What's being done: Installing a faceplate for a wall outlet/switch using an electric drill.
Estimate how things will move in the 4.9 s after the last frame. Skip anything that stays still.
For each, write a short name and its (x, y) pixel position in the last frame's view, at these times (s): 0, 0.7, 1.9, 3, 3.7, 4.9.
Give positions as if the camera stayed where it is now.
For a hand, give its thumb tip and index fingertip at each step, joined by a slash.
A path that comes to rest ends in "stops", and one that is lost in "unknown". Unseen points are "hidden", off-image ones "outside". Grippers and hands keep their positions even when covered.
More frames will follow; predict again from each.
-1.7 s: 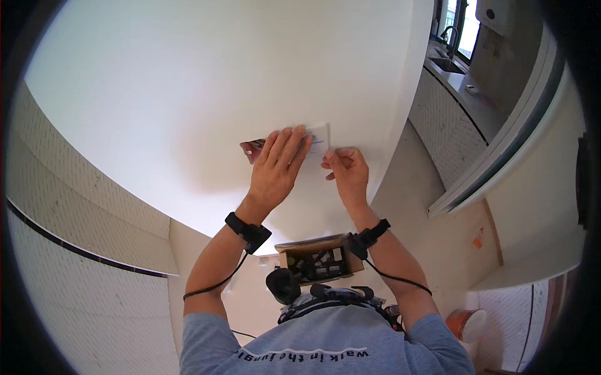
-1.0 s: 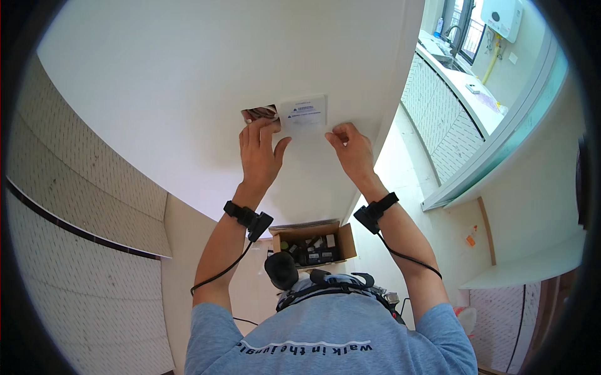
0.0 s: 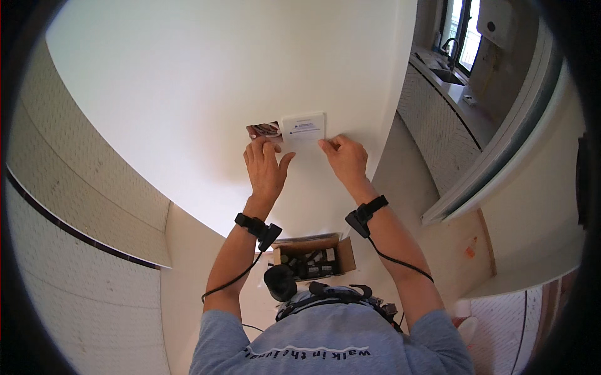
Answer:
left hand: (291, 155)/(276, 150) (289, 160)/(278, 154) (291, 144)/(276, 142) (304, 181)/(305, 169) (302, 180)/(304, 167) (276, 133)/(273, 130)
right hand: (320, 144)/(330, 149) (320, 139)/(331, 150) (317, 178)/(323, 183) (313, 248)/(316, 253) (309, 252)/(310, 254) (335, 176)/(336, 176)

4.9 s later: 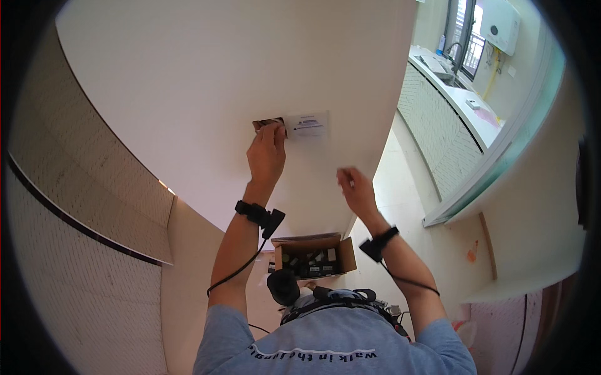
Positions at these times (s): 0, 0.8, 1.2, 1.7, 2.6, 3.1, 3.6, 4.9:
left hand: (281, 130)/(279, 127) (291, 130)/(290, 131) (282, 138)/(279, 134) (269, 295)/(264, 286) (253, 353)/(253, 352) (268, 315)/(265, 313) (292, 202)/(296, 204) (283, 132)/(295, 142)
right hand: (339, 175)/(341, 175) (334, 150)/(336, 150) (344, 161)/(340, 154) (380, 294)/(379, 287) outside/(326, 368) (360, 371)/(357, 364) (382, 238)/(385, 232) (323, 132)/(326, 130)

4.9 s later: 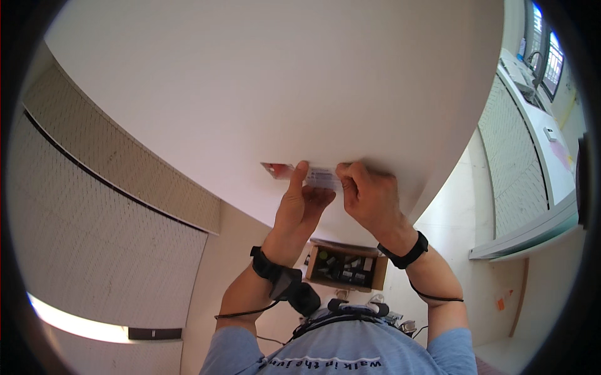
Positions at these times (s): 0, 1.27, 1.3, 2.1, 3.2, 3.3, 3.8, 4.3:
clear protective film with blue print: (321, 177) (335, 175) (334, 174) (295, 262) hidden hidden hidden hidden
left hand: (300, 163)/(319, 172) (324, 183)/(331, 189) (323, 183)/(329, 190) (287, 257)/(288, 253) (277, 293)/(278, 288) (277, 307)/(278, 303) (259, 337)/(259, 336) (262, 340)/(263, 337)
right hand: (345, 174)/(346, 174) (357, 293)/(357, 290) (357, 293)/(358, 290) (354, 286)/(353, 286) (314, 335)/(314, 330) (314, 351)/(314, 348) outside (315, 362)/(329, 348)

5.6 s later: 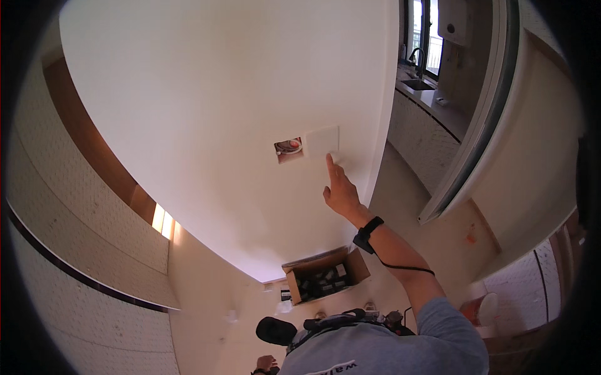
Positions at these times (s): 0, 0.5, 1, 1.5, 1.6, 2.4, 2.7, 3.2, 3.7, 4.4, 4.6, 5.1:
small purple screwdriver: hidden hidden hidden hidden hidden hidden hidden (300, 304) (350, 188) (368, 178) (369, 174) (356, 175)
left hand: (275, 357)/(273, 359) (277, 346)/(280, 346) (291, 357)/(288, 359) (284, 346)/(286, 344) (283, 346)/(285, 345) (298, 331)/(293, 327) (309, 337)/(298, 330) (287, 310)/(286, 308) (324, 167)/(328, 133) (353, 159)/(382, 128) (348, 160)/(381, 129) (336, 162)/(363, 130)
right hand: (330, 188)/(333, 154) (331, 188)/(335, 153) (330, 187)/(330, 153) (330, 185)/(333, 152) (331, 186)/(333, 153) (333, 286)/(324, 283) (335, 293)/(328, 291) (320, 281)/(313, 275) (353, 194)/(349, 191) (367, 183)/(369, 180) (367, 182)/(369, 179) (352, 183)/(358, 178)

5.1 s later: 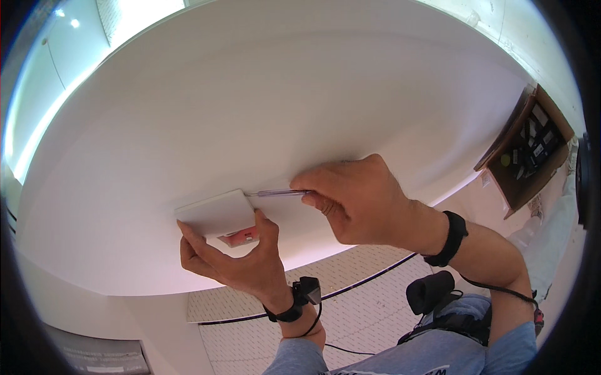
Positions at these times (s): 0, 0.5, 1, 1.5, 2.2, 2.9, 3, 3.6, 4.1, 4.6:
white square faceplate: (216, 214) (222, 214) (228, 207) (230, 206) (226, 209) (219, 279) (249, 270) (261, 290) (393, 266) (405, 283)
small purple screwdriver: (290, 192) (292, 193) (300, 208) (300, 208) (294, 209) (310, 205) (284, 203) (264, 219) (436, 235) hidden
left hand: (251, 219)/(181, 218) (254, 217)/(186, 218) (242, 230)/(199, 216) (241, 225)/(200, 215) (261, 212)/(194, 217) (302, 264)/(228, 254) (332, 257)/(267, 240) (288, 230)/(306, 238) (410, 243)/(411, 239) (433, 260)/(433, 254)
right hand: (311, 199)/(304, 185) (302, 199)/(292, 193) (315, 214)/(312, 206) (311, 212)/(311, 206) (307, 213)/(300, 208) (313, 215)/(310, 202) (294, 217)/(282, 202) (272, 233)/(255, 214) (432, 249)/(435, 236) (446, 271)/(440, 253)

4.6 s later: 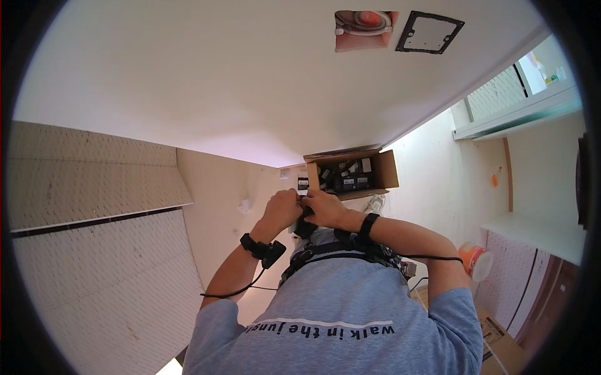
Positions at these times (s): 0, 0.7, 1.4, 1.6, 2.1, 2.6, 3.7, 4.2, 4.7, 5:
white square faceplate: (315, 212) (326, 237) stops
red and black cordless drill: hidden (419, 287) (451, 290) (452, 287) (444, 297) (513, 241) (458, 182) (439, 184) (435, 185) (480, 193)
left hand: (297, 207)/(295, 201) (304, 207)/(294, 196) (426, 258)/(428, 244) (439, 283)/(436, 270) (427, 282)/(426, 270) (399, 134)/(401, 114) (367, 54)/(387, 22) (370, 52)/(393, 22) (371, 53)/(395, 23) (374, 57)/(387, 21)
right hand: (307, 219)/(303, 202) (407, 269)/(398, 281) (436, 266)/(432, 275) (436, 262)/(432, 270) (433, 274)/(427, 281) (481, 227)/(485, 207) (404, 177)/(438, 144) (389, 180)/(427, 145) (391, 174)/(429, 144) (424, 179)/(458, 159)

